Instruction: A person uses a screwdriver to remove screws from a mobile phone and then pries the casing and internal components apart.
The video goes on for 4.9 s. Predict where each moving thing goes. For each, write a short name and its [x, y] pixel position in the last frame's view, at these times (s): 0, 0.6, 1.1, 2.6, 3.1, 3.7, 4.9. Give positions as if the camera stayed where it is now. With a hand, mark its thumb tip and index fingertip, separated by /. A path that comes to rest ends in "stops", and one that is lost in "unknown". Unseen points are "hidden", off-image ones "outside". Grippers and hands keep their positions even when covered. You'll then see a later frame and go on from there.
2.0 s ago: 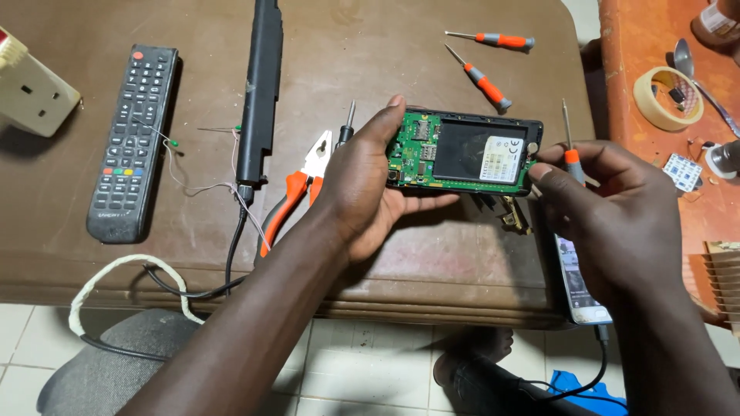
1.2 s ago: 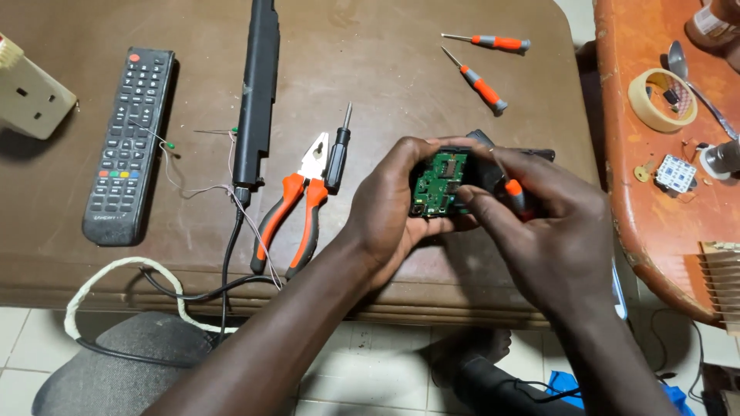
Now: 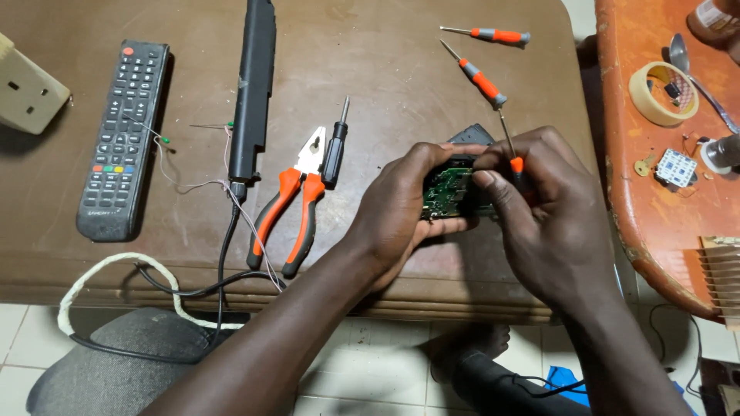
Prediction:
black phone chassis: [468, 191] [466, 163] [486, 158] [424, 201] [426, 205] [471, 218] [471, 218]
green phone circuit board: [446, 191] [419, 168] [428, 170] [393, 207] [395, 201] [400, 180] [478, 153]
orange and grey precision screwdriver: [517, 165] [592, 155] [563, 161] [492, 191] [492, 191] [524, 159] [562, 168]
left hand: [443, 149]/[490, 151] [402, 126]/[448, 127] [407, 130]/[459, 123] [382, 235]/[379, 196] [390, 225]/[387, 187] [400, 155]/[395, 151] [445, 147]/[469, 157]
right hand: [485, 172]/[484, 167] [547, 152]/[547, 144] [533, 157]/[549, 150] [478, 196]/[484, 196] [485, 196]/[483, 196] [505, 165]/[517, 163] [501, 163]/[544, 181]

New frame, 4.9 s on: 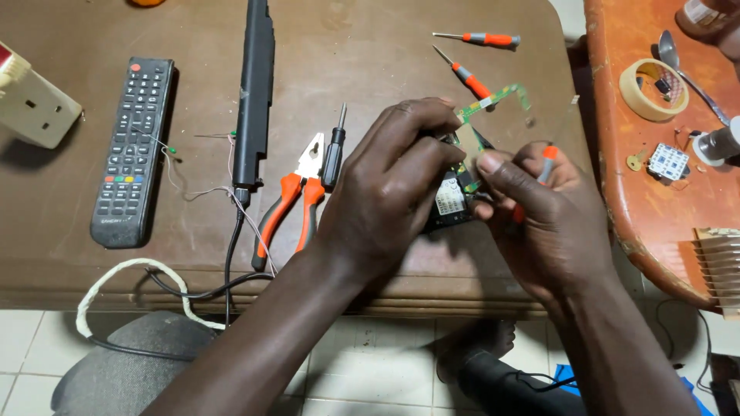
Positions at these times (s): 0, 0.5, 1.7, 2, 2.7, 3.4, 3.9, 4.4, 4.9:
green phone circuit board: [465, 153] [466, 164] [433, 178] [430, 175] [428, 177] [439, 184] [433, 185] [433, 184] [441, 162]
orange and grey precision screwdriver: [546, 164] [565, 159] [544, 167] [544, 167] [542, 167] [547, 166] [528, 176] [511, 181] [535, 177]
left hand: [432, 148]/[454, 156] [459, 165]/[450, 132] [456, 181]/[443, 170] [452, 178]/[445, 177] [454, 179]/[445, 181] [451, 174]/[439, 168] [445, 188]/[445, 181] [447, 188]/[443, 181] [414, 148]/[423, 135]
right hand: [488, 161]/[530, 177] [490, 174]/[550, 186] [476, 178]/[531, 199] [473, 180]/[529, 198] [470, 182]/[525, 197] [475, 179]/[534, 198] [471, 186]/[518, 209] [464, 188]/[507, 210] [472, 172]/[518, 208]

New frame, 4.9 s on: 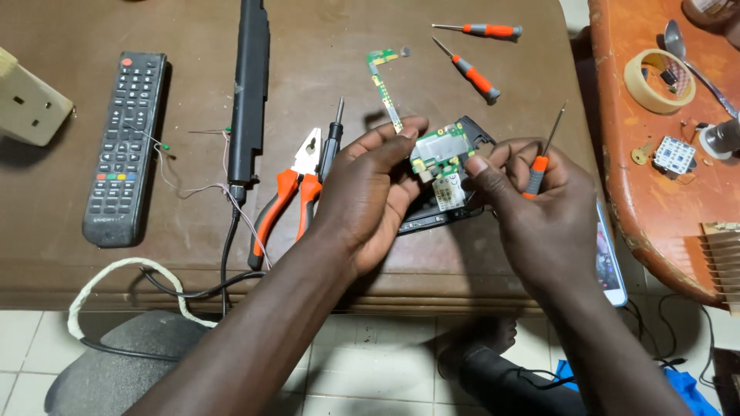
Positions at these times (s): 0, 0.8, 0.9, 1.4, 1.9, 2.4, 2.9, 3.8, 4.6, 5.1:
green phone circuit board: [442, 153] [468, 127] [469, 129] [495, 121] [487, 130] [486, 141] [481, 110] [484, 183] [489, 191] [480, 186]
orange and grey precision screwdriver: [539, 166] [546, 166] [548, 164] [587, 148] [580, 149] [571, 153] [592, 144] [539, 157] [549, 148] [538, 161]
left hand: [414, 138]/[423, 125] [444, 149]/[439, 129] [445, 152]/[440, 134] [457, 150]/[446, 153] [469, 177]/[471, 126] [454, 179]/[474, 138] [462, 142]/[471, 113] [463, 174]/[481, 165] [450, 175]/[474, 171] [452, 172]/[470, 166]
right hand: [474, 162]/[521, 198] [473, 172]/[524, 183] [475, 171]/[527, 184] [511, 155]/[562, 167] [504, 169]/[560, 176] [501, 184]/[563, 186] [529, 149]/[568, 169] [501, 156]/[496, 155] [502, 157]/[500, 160] [497, 165]/[497, 162]

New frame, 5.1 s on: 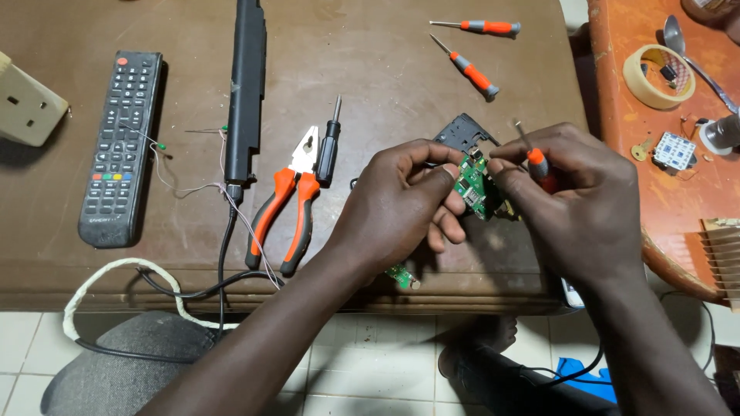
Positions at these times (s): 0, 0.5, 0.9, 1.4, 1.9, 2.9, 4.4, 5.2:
green phone circuit board: [479, 185] [481, 179] [482, 180] [481, 179] [500, 178] [492, 164] [477, 128] [485, 124]
orange and grey precision screwdriver: [536, 159] [522, 171] [518, 181] [517, 183] [603, 136] [584, 134] [565, 146] [568, 141]
left hand: [450, 172]/[468, 165] [474, 177]/[486, 174] [483, 181]/[492, 186] [483, 180]/[488, 180] [461, 169]/[473, 162] [465, 163]/[481, 149] [469, 174]/[443, 147] [458, 156]/[476, 135]
right hand: [495, 164]/[495, 161] [501, 175]/[496, 174] [493, 174]/[499, 175] [493, 175]/[499, 171] [545, 139]/[544, 139] [534, 143]/[532, 145] [515, 156]/[515, 157] [532, 143]/[525, 160]

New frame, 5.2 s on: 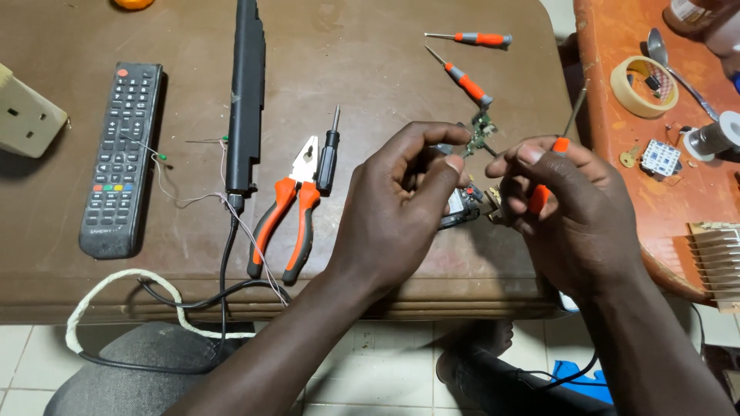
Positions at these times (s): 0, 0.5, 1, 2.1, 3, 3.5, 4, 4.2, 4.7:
green phone circuit board: [480, 133] [477, 144] [484, 159] [468, 166] [466, 213] [469, 256] [452, 225] [451, 235] [441, 232]
orange and grey precision screwdriver: [558, 149] [573, 146] [563, 150] [541, 156] [536, 149] [554, 149] [526, 141] [513, 142] [516, 146]
left hand: [455, 164]/[471, 144] [429, 145]/[443, 135] [465, 168]/[468, 165] [451, 160]/[452, 158] [451, 191]/[443, 203] [460, 244]/[457, 243] [442, 215]/[436, 222] [435, 222]/[437, 215] [415, 213]/[430, 210]
right hand: [525, 151]/[518, 167] [532, 146]/[528, 151] [509, 163]/[511, 156] [487, 177]/[491, 165] [533, 173]/[528, 140] [563, 156]/[565, 144] [545, 185]/[525, 148] [530, 181]/[517, 144] [434, 254]/[451, 218]

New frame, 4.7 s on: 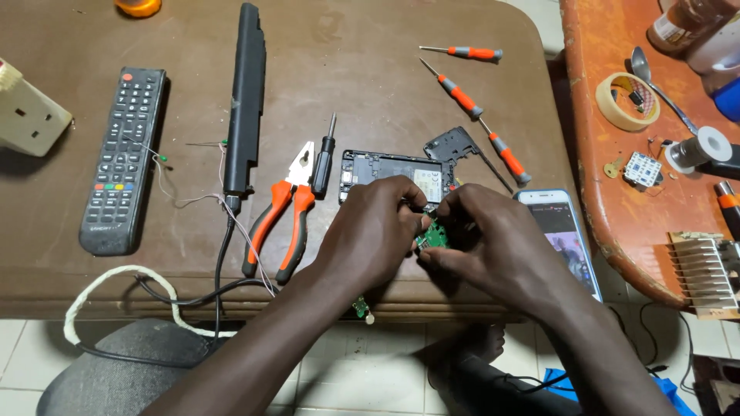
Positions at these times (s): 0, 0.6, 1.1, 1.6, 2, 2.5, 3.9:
green phone circuit board: [432, 235] [423, 234] [427, 236] [434, 244] [436, 250] stops
thin test wire with green LED: [163, 158] [164, 158] [164, 158] [155, 169] [265, 175] [382, 168] [420, 260]
thin test wire with green LED: [223, 143] [223, 143] [223, 143] [195, 126] [385, 216] [458, 241] [474, 238]
left hand: [408, 215]/[422, 213] [156, 110]/[152, 109] [153, 143]/[138, 144] [180, 136]/[167, 111] [239, 189]/[273, 151] [372, 181]/[385, 168] [410, 240]/[421, 231]
right hand: [425, 256]/[442, 221] [423, 257]/[436, 230] [426, 256]/[452, 238] [433, 224]/[439, 222] [392, 230]/[368, 236] [461, 233]/[446, 217] [478, 248]/[478, 240]

